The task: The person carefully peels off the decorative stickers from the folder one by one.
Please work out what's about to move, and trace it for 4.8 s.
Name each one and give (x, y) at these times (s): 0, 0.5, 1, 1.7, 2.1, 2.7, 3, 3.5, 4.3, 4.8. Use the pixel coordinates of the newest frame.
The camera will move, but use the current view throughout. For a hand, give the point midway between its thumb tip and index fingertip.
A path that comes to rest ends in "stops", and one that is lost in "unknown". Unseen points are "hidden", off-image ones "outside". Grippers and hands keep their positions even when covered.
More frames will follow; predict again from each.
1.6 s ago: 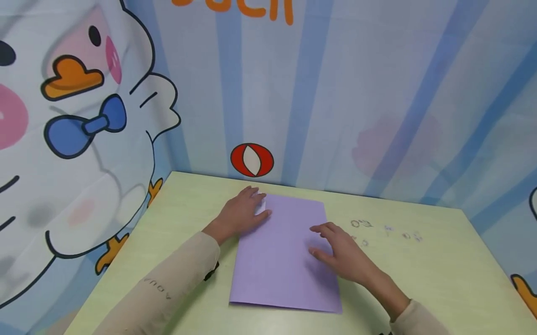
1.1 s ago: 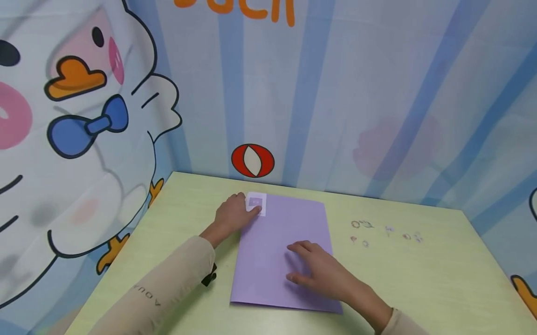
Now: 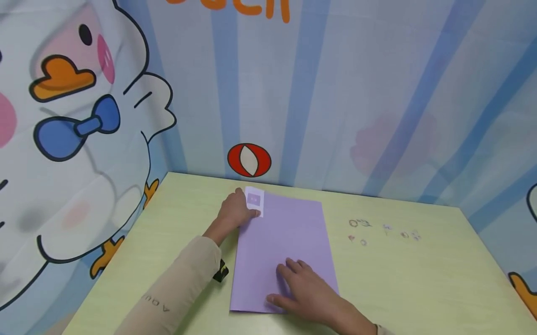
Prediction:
purple folder: (284, 251) (288, 243) (292, 235) (308, 197) (299, 193) (297, 213) (289, 218) (286, 229) (278, 248) (273, 251)
left hand: (251, 201) (256, 190) (261, 188) (304, 209) (329, 214) (315, 206) (304, 205) (273, 204) (263, 218) (262, 223)
right hand: (272, 275) (268, 260) (272, 260) (297, 253) (317, 256) (334, 237) (330, 233) (323, 230) (313, 243) (310, 252)

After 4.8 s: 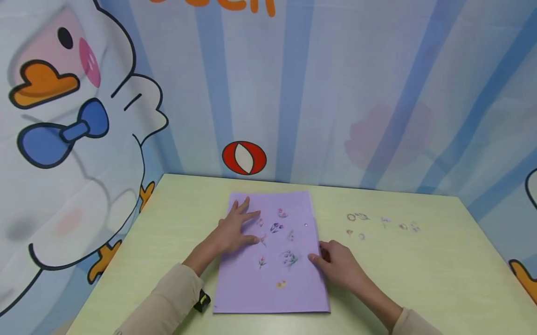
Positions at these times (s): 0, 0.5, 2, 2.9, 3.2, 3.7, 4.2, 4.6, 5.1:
left hand: (260, 221) (260, 224) (291, 226) unknown
right hand: (309, 248) (308, 250) (289, 231) stops

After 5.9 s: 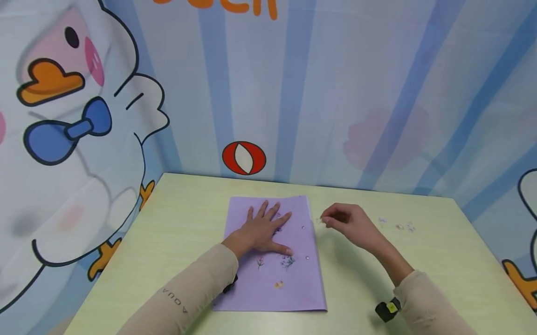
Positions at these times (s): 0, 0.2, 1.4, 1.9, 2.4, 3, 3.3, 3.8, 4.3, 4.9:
small green sprig sticker: (318, 221) (329, 219) (372, 234) (374, 237) (375, 237) (374, 238) (375, 237) hidden hidden (375, 239)
right hand: (317, 216) (327, 214) (367, 226) (366, 229) (366, 229) (367, 227) (366, 225) (355, 217) (333, 217) (295, 238)

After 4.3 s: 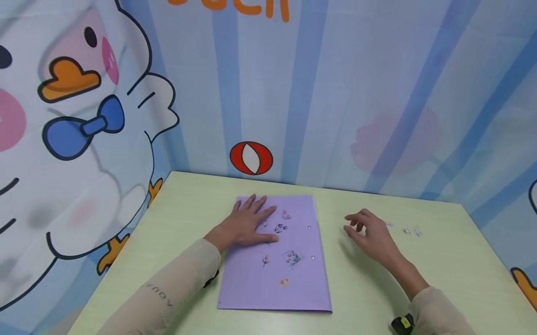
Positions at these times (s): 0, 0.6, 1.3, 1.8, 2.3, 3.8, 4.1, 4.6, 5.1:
right hand: (339, 219) (300, 240) (289, 254) (290, 254) (290, 254) (289, 257) stops

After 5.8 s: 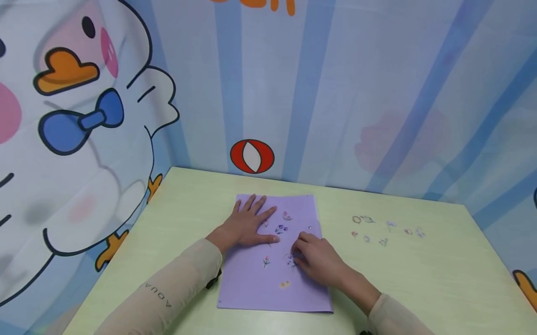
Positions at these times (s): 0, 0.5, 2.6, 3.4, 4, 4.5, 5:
large flower bouquet sticker: (291, 260) (293, 261) (364, 239) (366, 242) hidden hidden (365, 240)
right hand: (291, 249) (291, 244) (368, 224) (360, 232) (348, 233) (335, 228) (309, 220)

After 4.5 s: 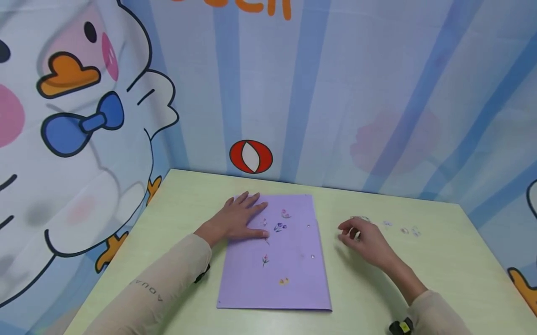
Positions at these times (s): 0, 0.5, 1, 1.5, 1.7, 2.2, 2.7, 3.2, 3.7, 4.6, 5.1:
pink butterfly sticker: (285, 214) (285, 214) (285, 214) (285, 214) (285, 214) (285, 214) (284, 217) (284, 217) (289, 214) (341, 207) (367, 214)
right hand: (333, 227) (307, 220) (290, 213) (283, 211) (282, 211) (282, 212) (282, 212) (283, 212) (289, 208) (334, 201) (364, 210)

